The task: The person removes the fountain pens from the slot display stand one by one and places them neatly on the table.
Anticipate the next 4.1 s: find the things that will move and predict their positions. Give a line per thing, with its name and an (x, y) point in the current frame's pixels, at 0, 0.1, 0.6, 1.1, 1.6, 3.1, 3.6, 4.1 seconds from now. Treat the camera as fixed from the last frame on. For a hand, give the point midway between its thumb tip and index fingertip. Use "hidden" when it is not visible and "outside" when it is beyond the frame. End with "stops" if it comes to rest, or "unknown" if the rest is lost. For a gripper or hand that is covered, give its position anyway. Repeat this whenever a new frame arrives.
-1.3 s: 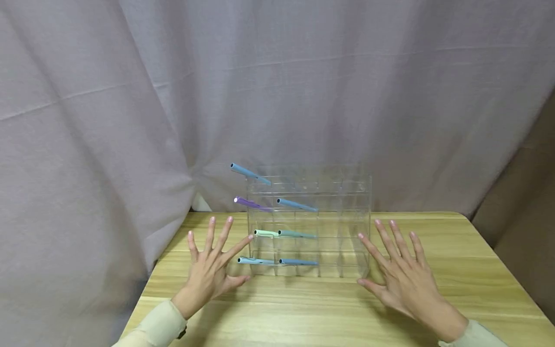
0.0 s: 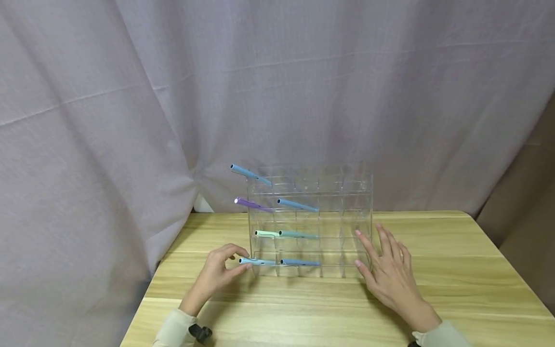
light blue fountain pen: (258, 261) (259, 261) (246, 258) (237, 256) (233, 268) (230, 289) stops
left hand: (259, 261) (259, 260) (245, 251) (234, 249) (232, 246) (243, 264) (244, 268) (248, 265)

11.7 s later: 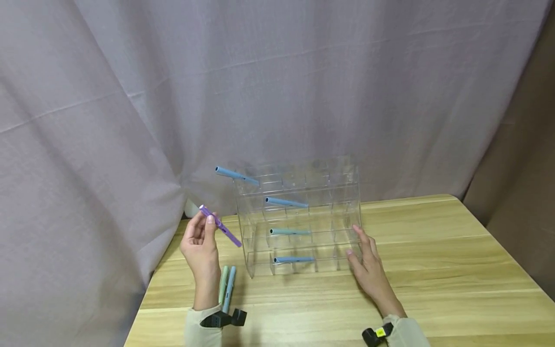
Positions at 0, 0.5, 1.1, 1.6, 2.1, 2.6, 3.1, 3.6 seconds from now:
purple fountain pen: hidden (216, 232) (215, 258) (215, 268) (215, 275) (217, 274) (216, 280) (215, 286)

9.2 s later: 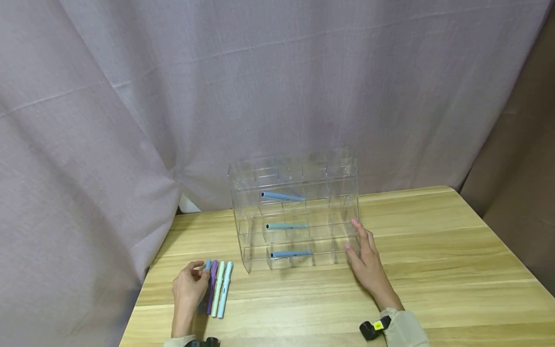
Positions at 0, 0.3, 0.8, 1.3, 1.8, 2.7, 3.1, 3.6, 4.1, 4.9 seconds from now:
blue fountain pen: (291, 254) (291, 254) (291, 254) (291, 254) (291, 254) (248, 257) (230, 266) (199, 259) (193, 279) (199, 278)
left hand: (216, 265) (233, 260) (269, 258) (286, 254) (288, 253) (252, 241) (238, 246) (210, 248) (201, 255) (210, 261)

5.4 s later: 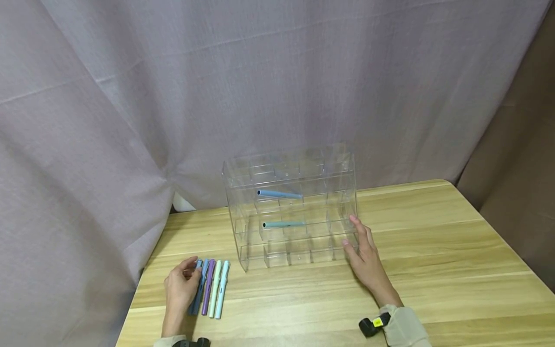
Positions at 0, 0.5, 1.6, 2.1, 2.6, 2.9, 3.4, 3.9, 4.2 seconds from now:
teal green fountain pen: (284, 225) (284, 225) (284, 225) (284, 225) (284, 224) (283, 224) (281, 224) (277, 224) (267, 223)
left hand: (208, 261) (214, 254) (263, 223) (276, 223) (280, 225) (279, 227) (277, 226) (274, 224) (260, 221)

